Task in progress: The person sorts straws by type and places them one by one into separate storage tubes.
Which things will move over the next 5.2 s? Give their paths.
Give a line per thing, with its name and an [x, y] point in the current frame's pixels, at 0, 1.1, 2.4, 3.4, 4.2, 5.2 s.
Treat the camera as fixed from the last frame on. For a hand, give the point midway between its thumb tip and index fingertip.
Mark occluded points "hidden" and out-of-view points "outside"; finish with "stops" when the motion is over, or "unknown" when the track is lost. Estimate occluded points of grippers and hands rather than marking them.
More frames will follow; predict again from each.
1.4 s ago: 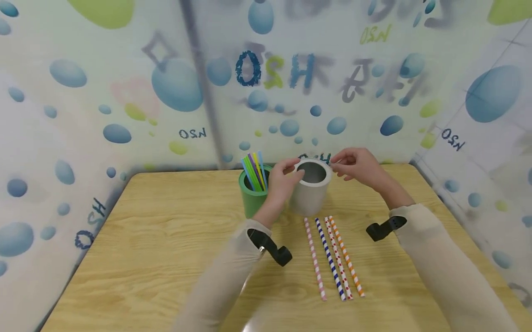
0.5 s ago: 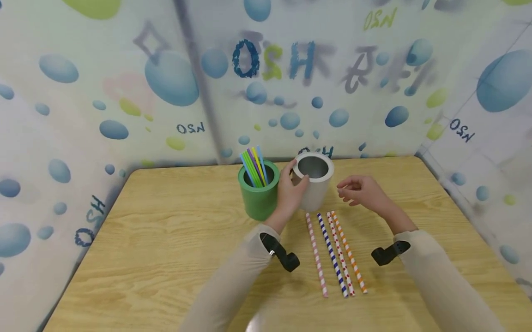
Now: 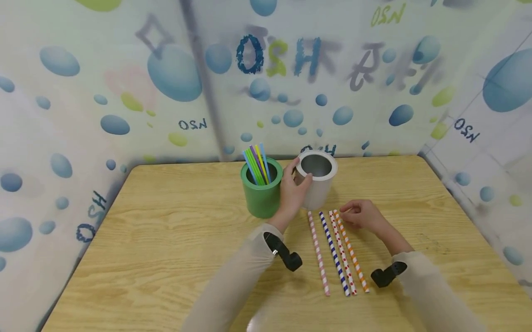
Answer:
orange and white striped straw: [352, 251] [350, 249] [354, 200] [326, 123] [313, 155] [309, 160]
right hand: [337, 213] [334, 220] [345, 170] [322, 92] [308, 139] [305, 153]

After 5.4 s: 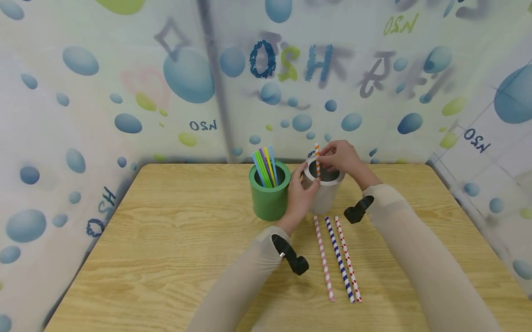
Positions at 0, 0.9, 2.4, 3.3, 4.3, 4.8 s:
white straw with red hearts: [348, 258] [348, 258] [348, 258] [354, 253] [354, 206] [346, 164]
right hand: [316, 157] [342, 176] [334, 222] [337, 216] [342, 170] [334, 128]

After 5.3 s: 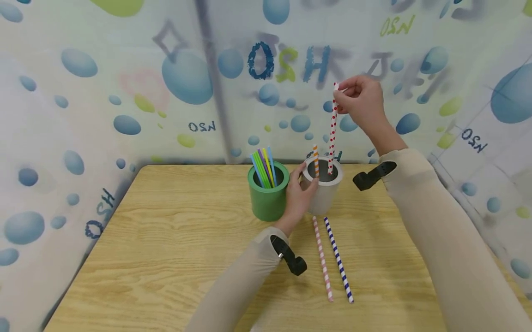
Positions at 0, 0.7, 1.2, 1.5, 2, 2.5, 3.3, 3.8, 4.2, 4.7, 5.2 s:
white straw with red hearts: [333, 128] [326, 157] [325, 164] [323, 164] stops
right hand: [331, 92] [320, 134] [320, 148] [318, 149] [319, 150] [333, 163] [335, 208] [326, 223] stops

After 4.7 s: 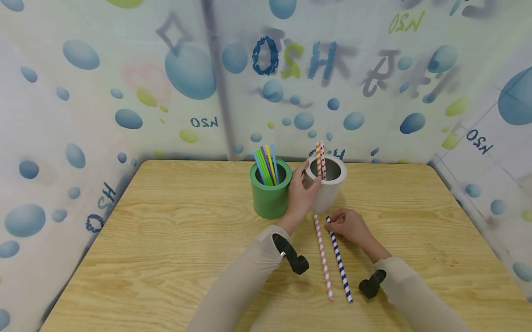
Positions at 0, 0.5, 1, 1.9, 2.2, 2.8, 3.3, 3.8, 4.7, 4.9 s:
blue and white striped straw: [338, 258] [347, 258] [348, 245] [353, 198] [351, 174] [343, 135] [337, 138] [332, 156] [326, 162] [326, 161]
right hand: [324, 224] [326, 223] [334, 208] [344, 162] [344, 138] [340, 100] [335, 107] [328, 136] [323, 149] [325, 149]

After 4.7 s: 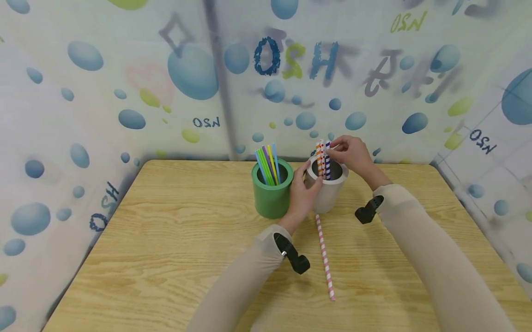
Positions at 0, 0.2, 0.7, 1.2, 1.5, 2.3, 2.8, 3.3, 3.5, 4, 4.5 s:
pink and white striped straw: [325, 257] [325, 257] [325, 257] [325, 257] [325, 257] [325, 257] [325, 257] [324, 257] [326, 257] [331, 256] [335, 246]
right hand: [325, 149] [326, 149] [331, 161] [336, 186] [330, 204] [317, 223] [314, 224] [313, 226] [313, 226] [315, 225] [322, 213]

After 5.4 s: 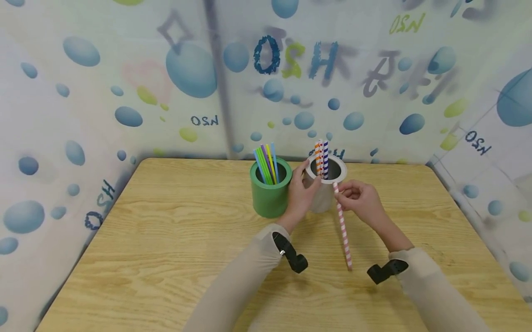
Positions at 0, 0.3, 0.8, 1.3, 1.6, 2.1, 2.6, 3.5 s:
pink and white striped straw: [343, 226] [344, 211] [345, 169] [343, 135] [343, 126] [339, 142] [335, 154] [331, 161]
right hand: [332, 194] [334, 180] [340, 140] [340, 103] [341, 95] [335, 116] [333, 135] [328, 149]

